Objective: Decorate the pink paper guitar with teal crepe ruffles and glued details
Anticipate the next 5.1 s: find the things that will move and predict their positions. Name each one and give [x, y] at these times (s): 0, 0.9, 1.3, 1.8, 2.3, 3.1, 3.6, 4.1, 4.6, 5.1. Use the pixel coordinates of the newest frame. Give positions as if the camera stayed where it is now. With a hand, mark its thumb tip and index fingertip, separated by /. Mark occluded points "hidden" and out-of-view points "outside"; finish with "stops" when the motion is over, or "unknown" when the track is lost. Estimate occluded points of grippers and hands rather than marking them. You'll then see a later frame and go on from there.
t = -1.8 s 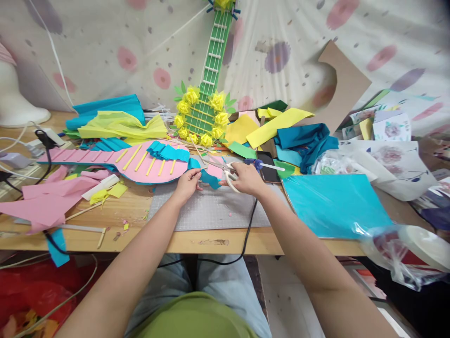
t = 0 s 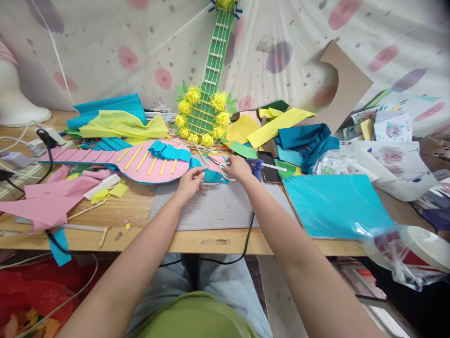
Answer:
blue hot glue gun: [257, 167] [257, 167] [257, 167] [257, 167] [257, 167] [256, 166] [238, 176] stops
right hand: [222, 167]/[225, 162] [208, 172]/[205, 174] [209, 175]/[203, 175] [209, 175]/[204, 172] [211, 174]/[213, 167] [249, 168]/[253, 171] [228, 181]/[230, 188] [229, 179]/[232, 187] stops

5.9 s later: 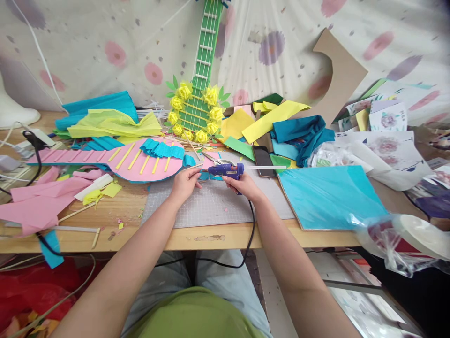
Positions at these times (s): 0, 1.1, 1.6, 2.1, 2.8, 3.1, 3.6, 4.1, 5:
blue hot glue gun: [230, 171] [230, 170] [234, 169] [248, 160] stops
left hand: [200, 174]/[203, 170] [201, 173]/[204, 171] [200, 172]/[202, 167] [201, 171]/[201, 168] [204, 173]/[205, 170] [206, 175]/[208, 174] [206, 179]/[209, 178] [201, 174]/[201, 172] [207, 175]/[207, 175]
right hand: [222, 177]/[229, 185] [222, 176]/[229, 184] [227, 174]/[231, 180] [240, 163]/[249, 162] [204, 173]/[201, 167] [205, 175]/[204, 172] [205, 179]/[204, 178] [207, 176]/[202, 176] [205, 171]/[210, 169]

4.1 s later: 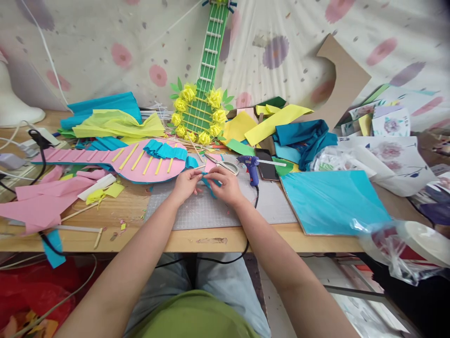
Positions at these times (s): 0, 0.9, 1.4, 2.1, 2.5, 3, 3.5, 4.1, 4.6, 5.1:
right hand: [210, 178]/[205, 177] [208, 173]/[213, 171] [209, 173]/[210, 173] [211, 175]/[210, 176] [220, 164]/[223, 173] [208, 174]/[211, 175] [214, 176]/[214, 171] [211, 173]/[213, 177] [213, 173]/[214, 176] [217, 174]/[214, 173]

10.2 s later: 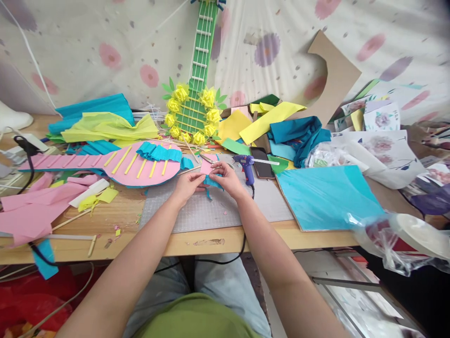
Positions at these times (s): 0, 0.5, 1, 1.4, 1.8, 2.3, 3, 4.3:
teal crepe paper strip: [212, 182] [210, 170] [207, 176] [208, 177] [212, 182] [213, 185] [215, 190] [207, 184]
left hand: [208, 175]/[207, 176] [199, 167]/[200, 168] [203, 173]/[207, 172] [204, 173]/[208, 172] [209, 177]/[209, 175] [207, 178]/[205, 173] [208, 181]/[205, 174] [205, 175]/[206, 174]
right hand: [209, 177]/[212, 168] [230, 165]/[232, 168] [208, 173]/[208, 173] [208, 172]/[210, 174] [208, 172]/[211, 177] [208, 173]/[208, 177] [208, 179]/[212, 180] [206, 177]/[206, 178]

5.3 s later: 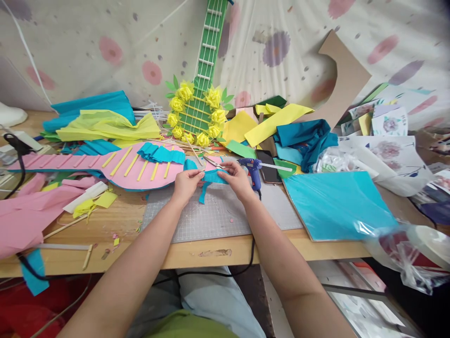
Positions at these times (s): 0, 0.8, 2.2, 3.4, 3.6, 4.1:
white-handled scissors: [221, 167] [223, 171] [232, 186] stops
teal crepe paper strip: [212, 177] [209, 168] [206, 172] [210, 173] stops
right hand: [216, 173]/[219, 166] [232, 175]/[227, 171] [230, 195]/[237, 197] stops

